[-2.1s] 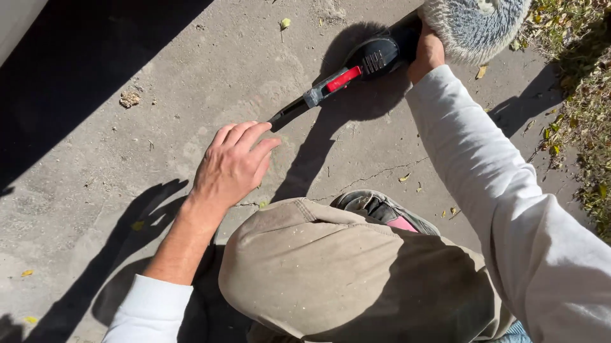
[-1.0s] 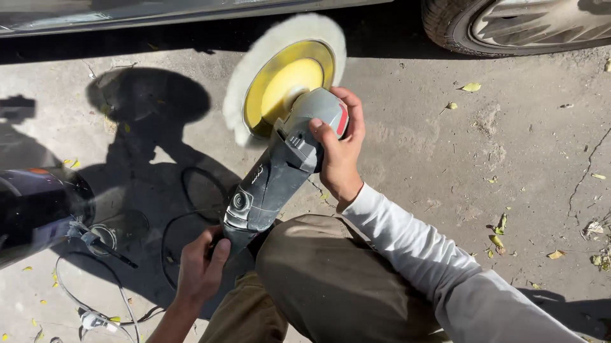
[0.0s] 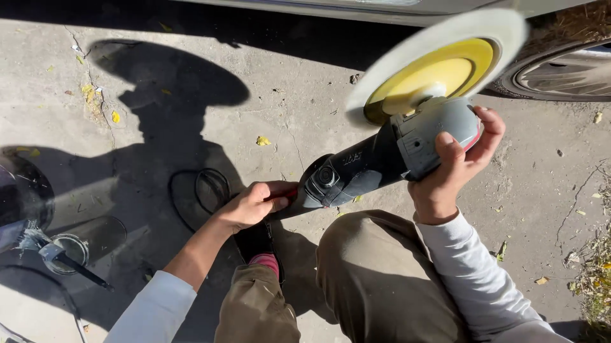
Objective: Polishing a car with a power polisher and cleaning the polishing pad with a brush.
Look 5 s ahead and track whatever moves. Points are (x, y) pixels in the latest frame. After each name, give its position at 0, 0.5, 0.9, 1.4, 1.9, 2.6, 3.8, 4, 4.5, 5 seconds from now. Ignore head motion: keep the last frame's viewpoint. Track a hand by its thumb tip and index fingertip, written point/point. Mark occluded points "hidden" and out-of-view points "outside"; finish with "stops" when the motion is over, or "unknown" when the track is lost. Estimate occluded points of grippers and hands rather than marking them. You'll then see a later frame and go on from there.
power polisher with wool pad: (396, 148) (387, 136) (370, 115) (248, 131) (373, 117) (260, 119) (399, 108) (314, 120) (321, 122) (475, 125)
left hand: (285, 205)/(298, 189) (295, 198)/(290, 154) (290, 174)/(278, 125) (234, 194)/(194, 159) (301, 171)/(285, 122) (236, 180)/(198, 145) (315, 165)/(298, 113) (282, 185)/(253, 138) (297, 197)/(267, 156) (365, 185)/(355, 127)
right hand: (445, 139)/(477, 110) (433, 125)/(466, 105) (411, 101)/(439, 74) (266, 101)/(286, 68) (428, 101)/(455, 74) (289, 98)/(311, 63) (460, 89)/(500, 51) (338, 103)/(369, 50) (326, 103)/(357, 59) (590, 98)/outside

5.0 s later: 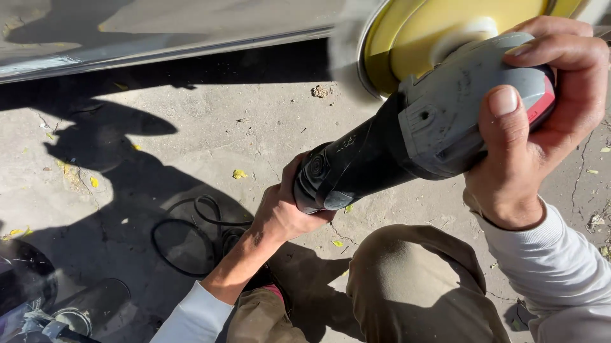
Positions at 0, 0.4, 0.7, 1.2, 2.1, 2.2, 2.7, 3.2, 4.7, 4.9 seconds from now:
power polisher with wool pad: (406, 133) (240, 174) (174, 189) (358, 142) (195, 189) (222, 179) (378, 122) (179, 176) (215, 154) (289, 127)
left hand: (330, 206)/(301, 153) (260, 240)/(211, 205) (229, 248)/(177, 228) (304, 210)/(272, 160) (229, 239)/(174, 218) (245, 240)/(194, 207) (292, 191)/(267, 143) (201, 235)/(149, 215) (181, 210)/(136, 177) (217, 166)/(192, 126)
right hand: (490, 96)/(513, 60) (211, 159)/(218, 114) (104, 191)/(103, 141) (404, 111)/(425, 75) (146, 174)/(144, 135) (200, 163)/(201, 122) (448, 109)/(448, 76) (168, 155)/(172, 127) (250, 143)/(239, 101) (362, 126)/(351, 66)

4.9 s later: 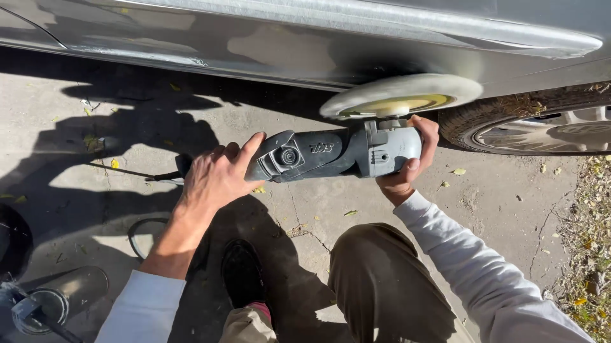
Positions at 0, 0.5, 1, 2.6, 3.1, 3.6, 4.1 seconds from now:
power polisher with wool pad: (344, 152) (301, 133) (191, 130) (24, 119) (155, 109) (235, 128) (46, 148)
left hand: (261, 173)/(259, 134) (211, 148)/(222, 106) (83, 137)/(91, 108) outside (59, 102)/(44, 88) (145, 156)/(144, 125) outside
right hand: (411, 162)/(404, 119) (361, 140)/(357, 113) (264, 119)/(257, 120) (102, 102)/(93, 90) (215, 93)/(212, 93) (292, 97)/(293, 103) (57, 99)/(78, 96)

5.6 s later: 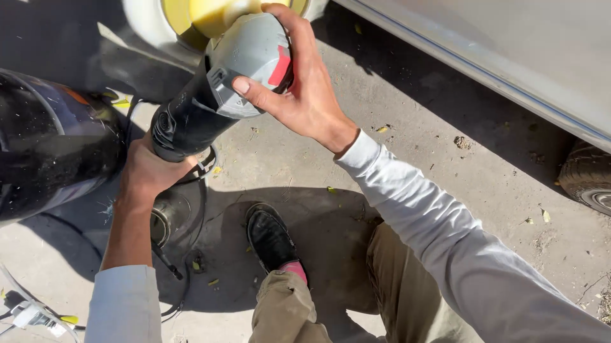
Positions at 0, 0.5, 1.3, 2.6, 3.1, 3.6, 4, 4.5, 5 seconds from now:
power polisher with wool pad: (218, 86) (320, 123) (319, 114) (233, 89) (335, 114) (257, 97) (433, 164) (254, 97) (469, 173)
left hand: (195, 156)/(174, 129) (252, 177)/(247, 147) (274, 177)/(247, 126) (289, 182)/(252, 152) (333, 211)/(296, 165) (301, 191)/(259, 157) (346, 224)/(334, 163) (289, 182)/(247, 151) (355, 216)/(351, 156)
right hand: (239, 86)/(270, 10) (354, 123)/(384, 76) (343, 101)/(392, 42) unknown

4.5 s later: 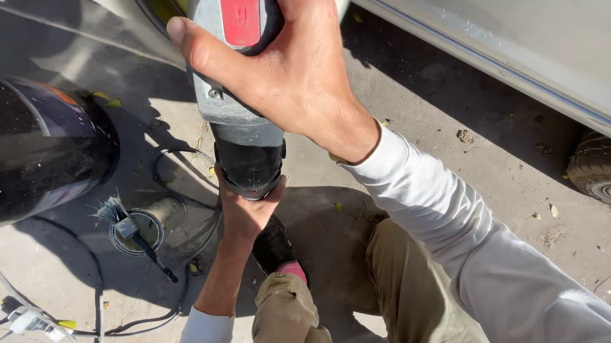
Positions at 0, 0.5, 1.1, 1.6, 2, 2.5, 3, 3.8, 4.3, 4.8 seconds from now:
power polisher with wool pad: (239, 95) (469, 169) (247, 99) (399, 144) (370, 128) (285, 101) (446, 147) (268, 81) (469, 149) (337, 112)
left hand: (282, 183)/(237, 152) (352, 216)/(346, 154) (247, 173)/(200, 129) (312, 183)/(301, 129) (295, 176)/(284, 125) (252, 138)/(223, 93) (323, 146)/(349, 91) (196, 135)/(161, 74) (327, 149)/(357, 93) (238, 154)/(224, 89)
right hand: (191, 36)/(225, 2) (563, 170)/(605, 151) (250, 70)/(278, 28) (471, 144)/(499, 127) (426, 134)/(453, 115) (326, 99)/(354, 74) (523, 173)/(538, 149) (327, 94)/(355, 52) (540, 186)/(568, 156) (415, 135)/(439, 97)

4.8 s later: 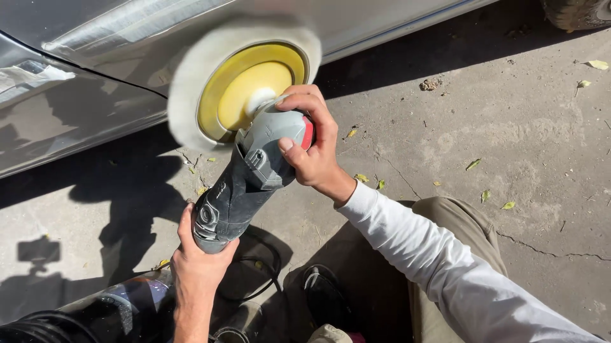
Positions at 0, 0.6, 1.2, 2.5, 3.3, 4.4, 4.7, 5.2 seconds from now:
power polisher with wool pad: (253, 164) (549, 32) (311, 146) (319, 148) (387, 106) (339, 118) (447, 73) (194, 172)
left hand: (235, 238)/(188, 205) (388, 136)/(392, 66) (273, 231)/(230, 196) (277, 229)/(243, 190) (279, 168)/(281, 125) (239, 161)/(234, 130) (312, 122)/(327, 83) (163, 215)/(129, 200)
right hand: (282, 142)/(281, 107) outside (366, 117)/(363, 76) (375, 119)/(370, 88) (471, 96)/(468, 41) (418, 106)/(409, 58) (537, 69)/(529, 18) (239, 161)/(239, 122)

